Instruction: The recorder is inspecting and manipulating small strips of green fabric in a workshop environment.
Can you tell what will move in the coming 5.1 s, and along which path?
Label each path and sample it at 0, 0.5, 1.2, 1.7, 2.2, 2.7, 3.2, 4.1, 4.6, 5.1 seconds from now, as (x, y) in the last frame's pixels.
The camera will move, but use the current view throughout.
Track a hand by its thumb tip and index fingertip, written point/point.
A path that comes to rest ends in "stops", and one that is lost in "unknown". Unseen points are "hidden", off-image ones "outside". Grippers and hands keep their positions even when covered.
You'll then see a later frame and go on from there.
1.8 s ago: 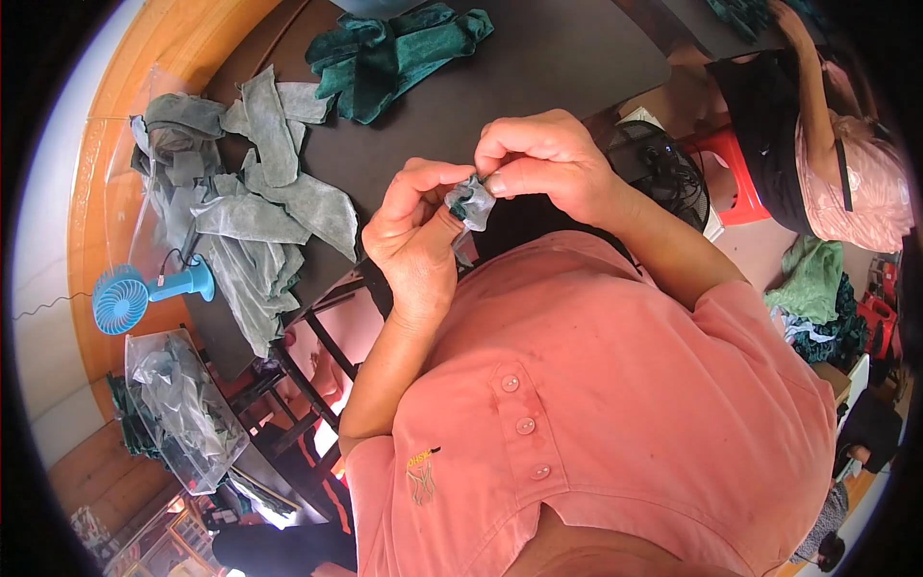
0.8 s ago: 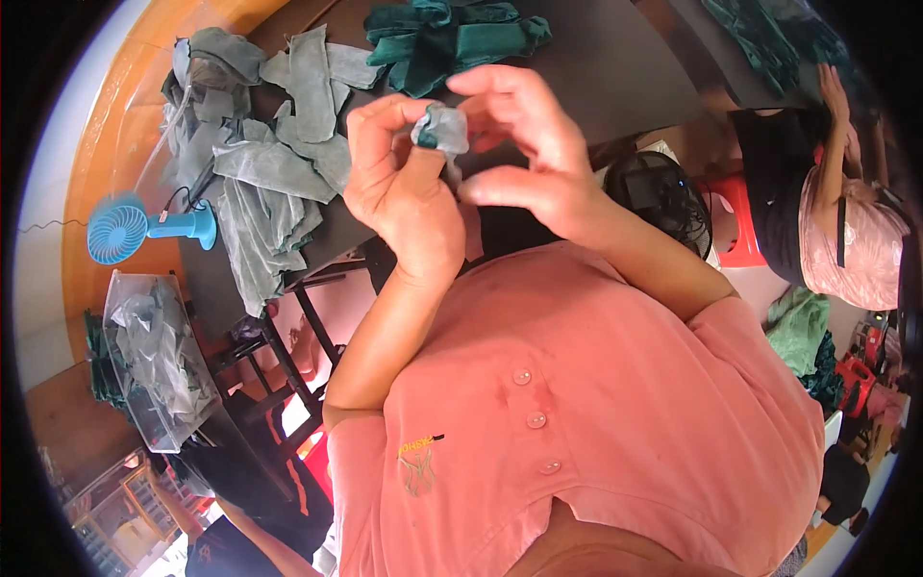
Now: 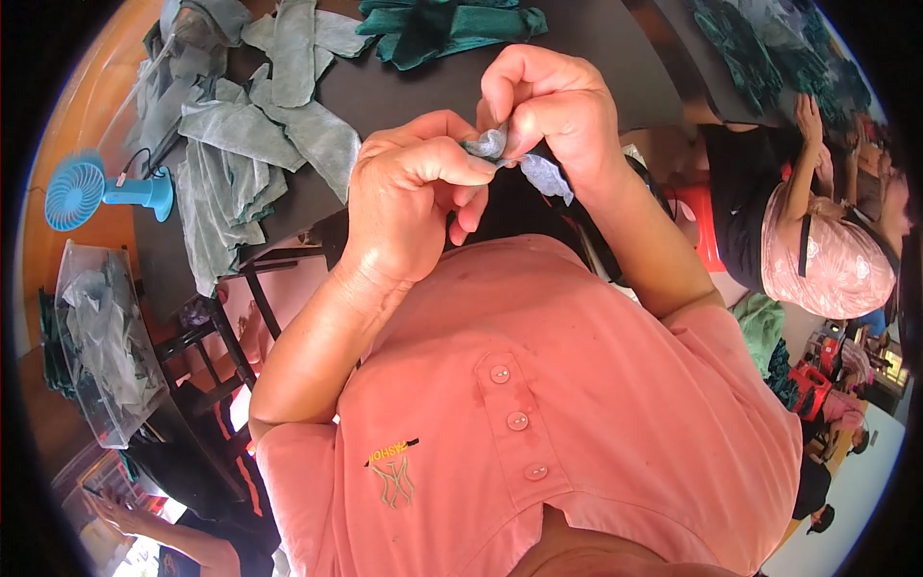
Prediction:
green velvet fabric strip with grey reverse: (493, 147) (466, 134) (451, 155) (495, 234) (569, 260) (455, 164) (437, 133) (450, 199) (472, 209) (484, 261)
left hand: (472, 161)/(479, 164) (428, 136)/(464, 139) (432, 158)/(465, 147) (448, 257)/(490, 253) (588, 331)/(567, 349) (443, 213)/(520, 261) (479, 145)/(518, 204) (483, 258)/(491, 265) (514, 248)/(503, 280) (506, 323)/(505, 303)
right hand: (511, 132)/(498, 119) (501, 123)/(494, 97) (482, 161)/(460, 141) (493, 245)/(447, 212) (430, 205)/(435, 193) (400, 158)/(390, 121) (536, 153)/(540, 126) (527, 192)/(536, 191) (518, 252)/(527, 245) (559, 240)/(572, 241)

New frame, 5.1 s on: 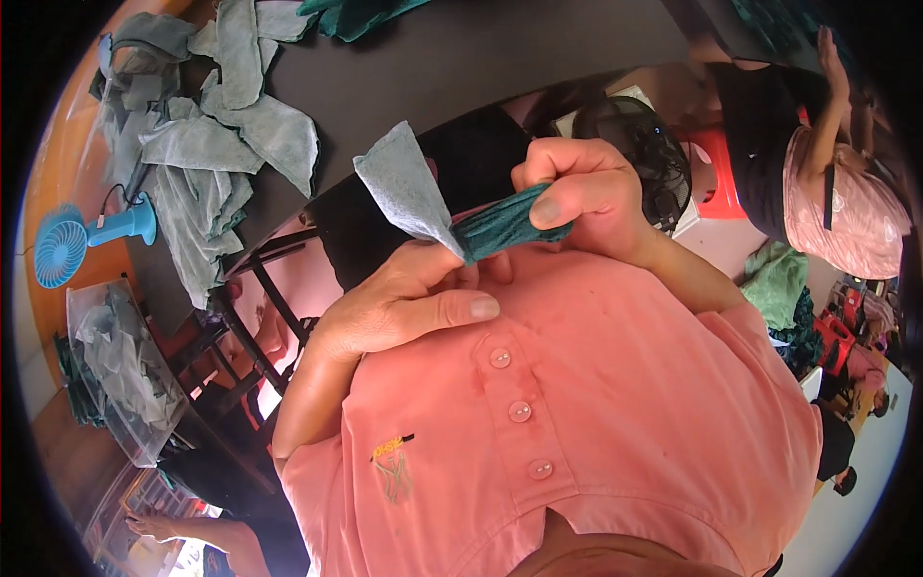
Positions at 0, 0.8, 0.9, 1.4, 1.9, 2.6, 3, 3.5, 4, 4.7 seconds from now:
green velvet fabric strip with grey reverse: (464, 237) (454, 224) (455, 234) (465, 218) (556, 98) (494, 123) (498, 123) (506, 137) (507, 115) (461, 76)
left hand: (494, 306)/(497, 279) (483, 308)/(490, 277) (486, 315)/(497, 274) (498, 293)/(493, 263) (427, 189)/(434, 170) (456, 109)/(460, 95) (478, 128)/(471, 114) (478, 139)/(482, 116) (476, 126)/(481, 116) (445, 55)/(446, 18)
right hand: (548, 205)/(565, 203) (527, 214)/(542, 214) (531, 209)/(556, 209) (514, 209)/(534, 218) (618, 116)/(600, 101) (539, 186)/(598, 163) (547, 185)/(602, 167) (554, 194)/(588, 172) (518, 192)/(574, 177) (482, 188)/(527, 179)

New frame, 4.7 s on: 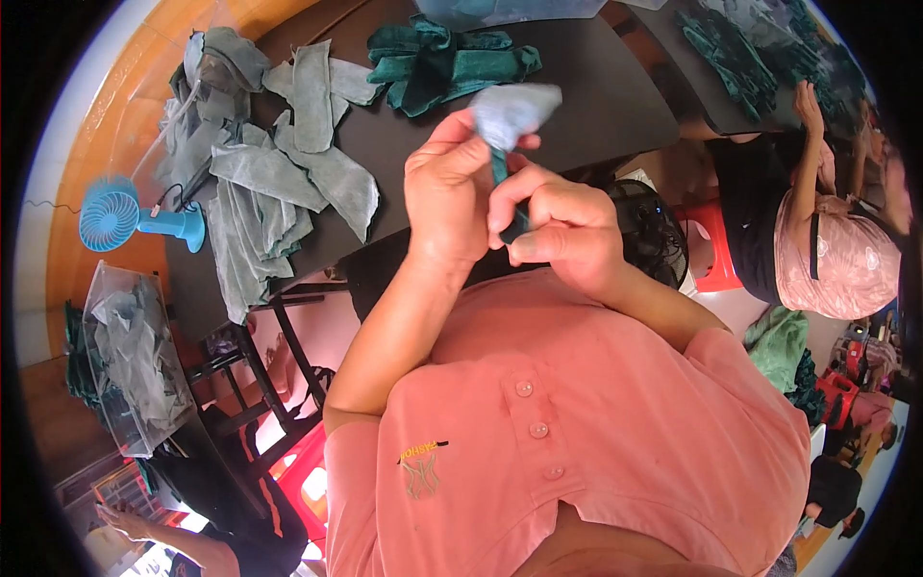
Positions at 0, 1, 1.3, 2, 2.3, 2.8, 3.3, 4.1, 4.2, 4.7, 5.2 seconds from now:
green velvet fabric strip with grey reverse: (503, 159) (489, 167) (498, 169) (474, 178) (501, 183) (504, 196) (512, 215) (499, 206) (497, 206) (483, 210) (468, 173)
left hand: (492, 140)/(495, 108) (478, 191)/(482, 177) (473, 196)/(489, 174) (467, 196)/(471, 177) (486, 199)/(501, 174) (490, 205)/(504, 190) (499, 218)/(528, 199) (496, 208)/(507, 182) (494, 208)/(506, 182) (482, 207)/(495, 184) (466, 172)/(466, 160)
right hand: (512, 250)/(547, 245) (510, 187)/(507, 167) (519, 179)/(526, 166) (519, 209)/(536, 191) (523, 197)/(536, 178) (539, 199)/(553, 189) (539, 212)/(556, 208) (527, 193)/(524, 187) (526, 186)/(526, 176) (511, 194)/(511, 184) (504, 164)/(490, 153)

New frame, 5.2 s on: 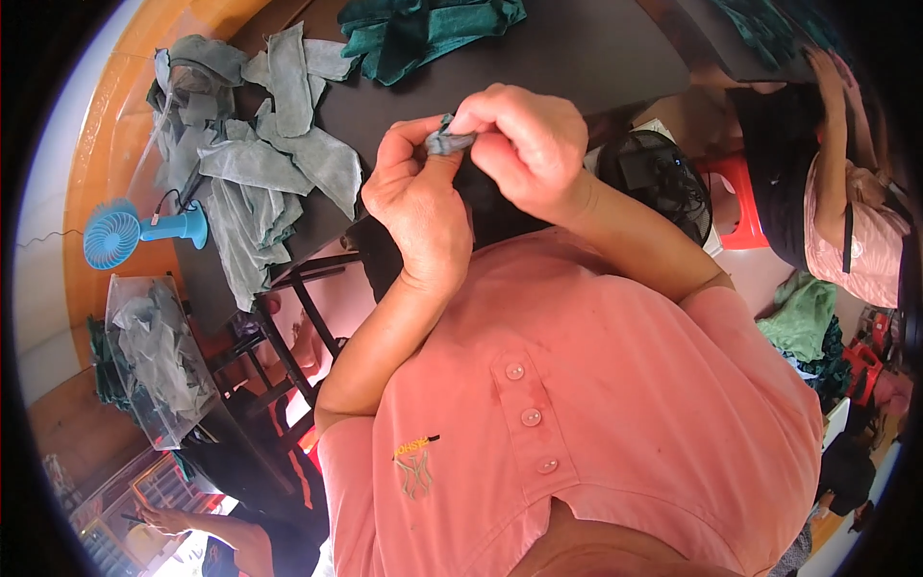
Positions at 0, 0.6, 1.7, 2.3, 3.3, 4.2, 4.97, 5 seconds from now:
green velvet fabric strip with grey reverse: (448, 140) (472, 87) (527, 240) (369, 167) (431, 156) (651, 96) (493, 82) (491, 87)
left hand: (449, 139)/(447, 126) (478, 91)/(463, 81) (517, 288)/(518, 298) (333, 186)/(445, 230) (378, 184)/(445, 256) (375, 319)/(404, 265) (385, 195)/(404, 171) (366, 191)/(383, 176)
right hand: (487, 127)/(466, 117) (484, 84)/(474, 65) (415, 183)/(419, 169) (343, 423)/(394, 383) (516, 106)/(518, 83) (678, 46)/(667, 19) outside outside

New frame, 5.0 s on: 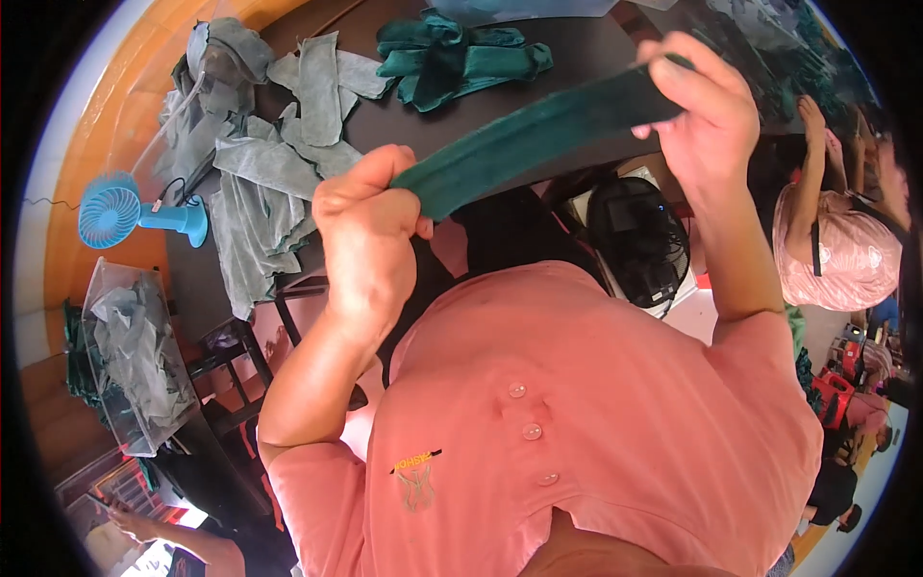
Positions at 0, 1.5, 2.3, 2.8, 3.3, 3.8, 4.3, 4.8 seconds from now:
green velvet fabric strip with grey reverse: (534, 133) (434, 44) stops
grey inside-out fabric strip: (319, 89) (319, 89) (320, 81) (338, 76) (416, 69) (449, 127) (459, 152) (466, 155)
small blue portable fan: (137, 215) (143, 210) (156, 194) (144, 211) stops
left hand: (403, 211)/(425, 199) (191, 219)/(172, 223) (202, 193)/(193, 205) (280, 176)/(254, 154) (428, 99)/(417, 100) (430, 112)/(432, 112) (440, 136)/(447, 139) (465, 141)/(457, 148)
right hand: (663, 64)/(642, 65) (363, 103)/(377, 97) (357, 122)/(343, 114) outside (443, 14)/(428, 40) (448, 126)/(453, 116) (469, 144)/(472, 142) (480, 137)/(472, 141)

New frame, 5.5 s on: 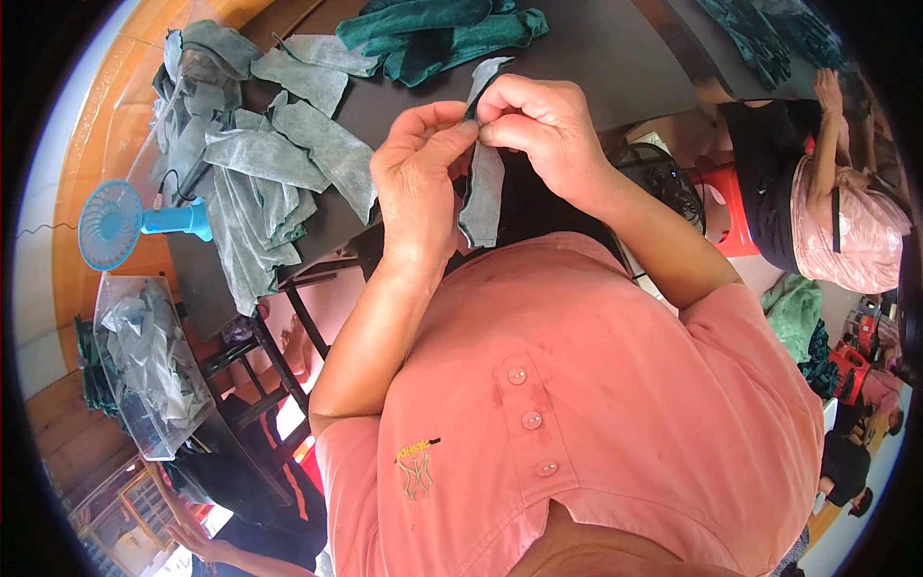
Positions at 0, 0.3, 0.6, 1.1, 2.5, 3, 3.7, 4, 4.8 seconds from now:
grey inside-out fabric strip: (482, 147) (488, 152) (481, 152) (455, 120) (441, 139) (467, 153) (466, 162) (483, 158) (448, 129)
left hand: (469, 126)/(469, 120) (479, 130)/(471, 124) (477, 150)/(469, 142) (436, 132)/(442, 117) (432, 136)/(431, 123) (451, 156)/(462, 123) (457, 160)/(470, 136) (479, 160)/(487, 128) (445, 132)/(445, 116)
right hand: (489, 130)/(493, 126) (490, 140)/(492, 134) (502, 144)/(502, 143) (500, 293)/(454, 287) (458, 143)/(469, 120) (494, 148)/(498, 138) (511, 133)/(503, 129) (508, 133)/(506, 129) (478, 127)/(468, 107)

